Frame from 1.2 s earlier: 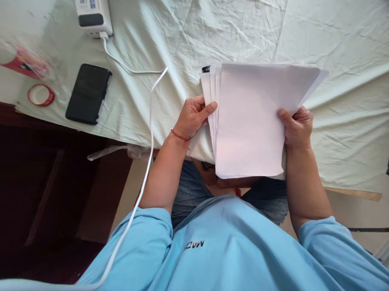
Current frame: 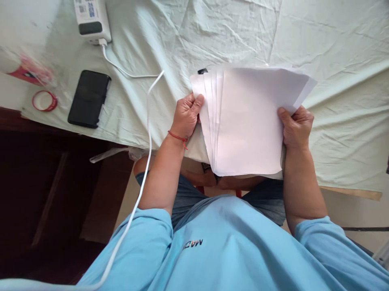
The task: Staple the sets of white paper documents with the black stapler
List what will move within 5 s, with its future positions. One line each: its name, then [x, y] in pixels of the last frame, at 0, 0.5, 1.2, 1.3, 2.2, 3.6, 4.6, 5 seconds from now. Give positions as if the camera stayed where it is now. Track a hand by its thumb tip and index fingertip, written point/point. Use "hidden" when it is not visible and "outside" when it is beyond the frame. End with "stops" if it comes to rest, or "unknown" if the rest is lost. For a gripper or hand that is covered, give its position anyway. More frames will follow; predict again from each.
stack of white paper sheets: [249, 120] [249, 122] [250, 120] [248, 119] [247, 122] [245, 127] stops
left hand: [202, 95]/[205, 106] [199, 97]/[204, 109] [203, 96]/[209, 103] [206, 97]/[210, 104] [214, 104]/[212, 106] [209, 106]/[208, 104] [214, 107]/[211, 101] [215, 108]/[211, 101]

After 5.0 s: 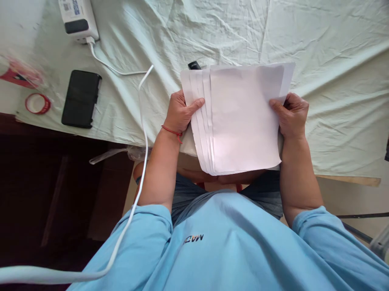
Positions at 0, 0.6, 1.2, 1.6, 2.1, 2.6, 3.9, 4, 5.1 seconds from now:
left hand: [206, 101]/[204, 95] [204, 101]/[203, 96] [203, 102]/[201, 97] [204, 102]/[202, 96] [200, 96]/[202, 96] [198, 95]/[200, 99] [193, 96]/[195, 97] [192, 96]/[196, 97] [206, 103]/[201, 97]

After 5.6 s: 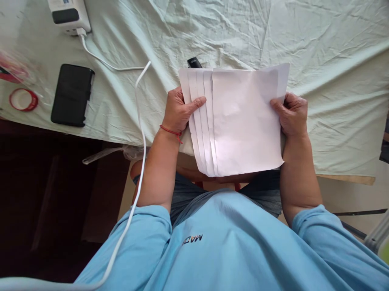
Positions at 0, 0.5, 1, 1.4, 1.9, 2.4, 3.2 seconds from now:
right hand: [270, 103]/[274, 105] [269, 102]/[273, 106] [274, 100]/[277, 103] [279, 95]/[282, 104] [275, 97]/[280, 104] stops

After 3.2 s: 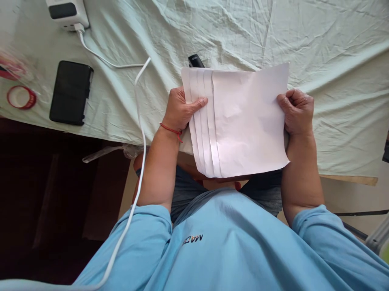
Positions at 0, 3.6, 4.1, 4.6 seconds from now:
stack of white paper sheets: [239, 121] [258, 78] [238, 109] [256, 94]
left hand: [209, 101]/[203, 95] [190, 85]/[191, 83] [204, 92]/[201, 90] [203, 93]/[208, 91]
right hand: [274, 95]/[281, 104] [279, 128]/[297, 124] [273, 135]/[277, 125] [283, 116]/[289, 112]

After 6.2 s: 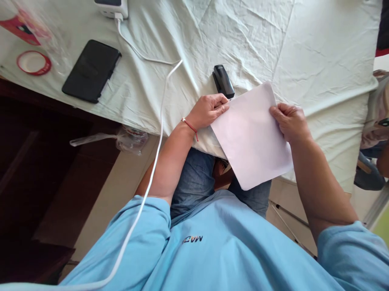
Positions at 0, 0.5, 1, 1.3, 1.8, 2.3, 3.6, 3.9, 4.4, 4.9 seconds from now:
stack of white paper sheets: [254, 136] [257, 137] [258, 136] [259, 135] [258, 135] [261, 139] [250, 109] [250, 105] stops
left hand: [228, 108]/[226, 111] [222, 103]/[222, 88] [218, 102]/[228, 86] [221, 98]/[229, 90] [220, 99]/[230, 92] [220, 100]/[230, 88] [219, 91]/[210, 83] [219, 86]/[215, 93] [222, 98]/[213, 100] [216, 87]/[210, 76]
right hand: [267, 107]/[275, 115] [269, 108]/[271, 112] [268, 107]/[273, 107] [269, 107]/[273, 108] [271, 109]/[274, 111] [279, 123]/[279, 120] [274, 106]/[275, 110] [277, 103]/[278, 108] [277, 103]/[279, 108] [279, 101]/[281, 104]

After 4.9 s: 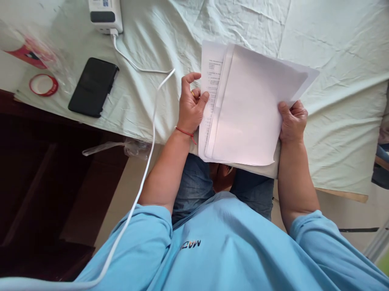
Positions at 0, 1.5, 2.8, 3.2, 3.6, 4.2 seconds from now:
left hand: [210, 91]/[205, 80] [213, 98]/[202, 76] [221, 101]/[221, 102] [223, 103]/[220, 105] [225, 107]/[220, 106] [226, 107]/[221, 105]
right hand: [279, 100]/[282, 102] [290, 98]/[290, 100] [280, 99]/[281, 107] [277, 100]/[278, 109] [277, 100]/[277, 108] [275, 100]/[277, 101]

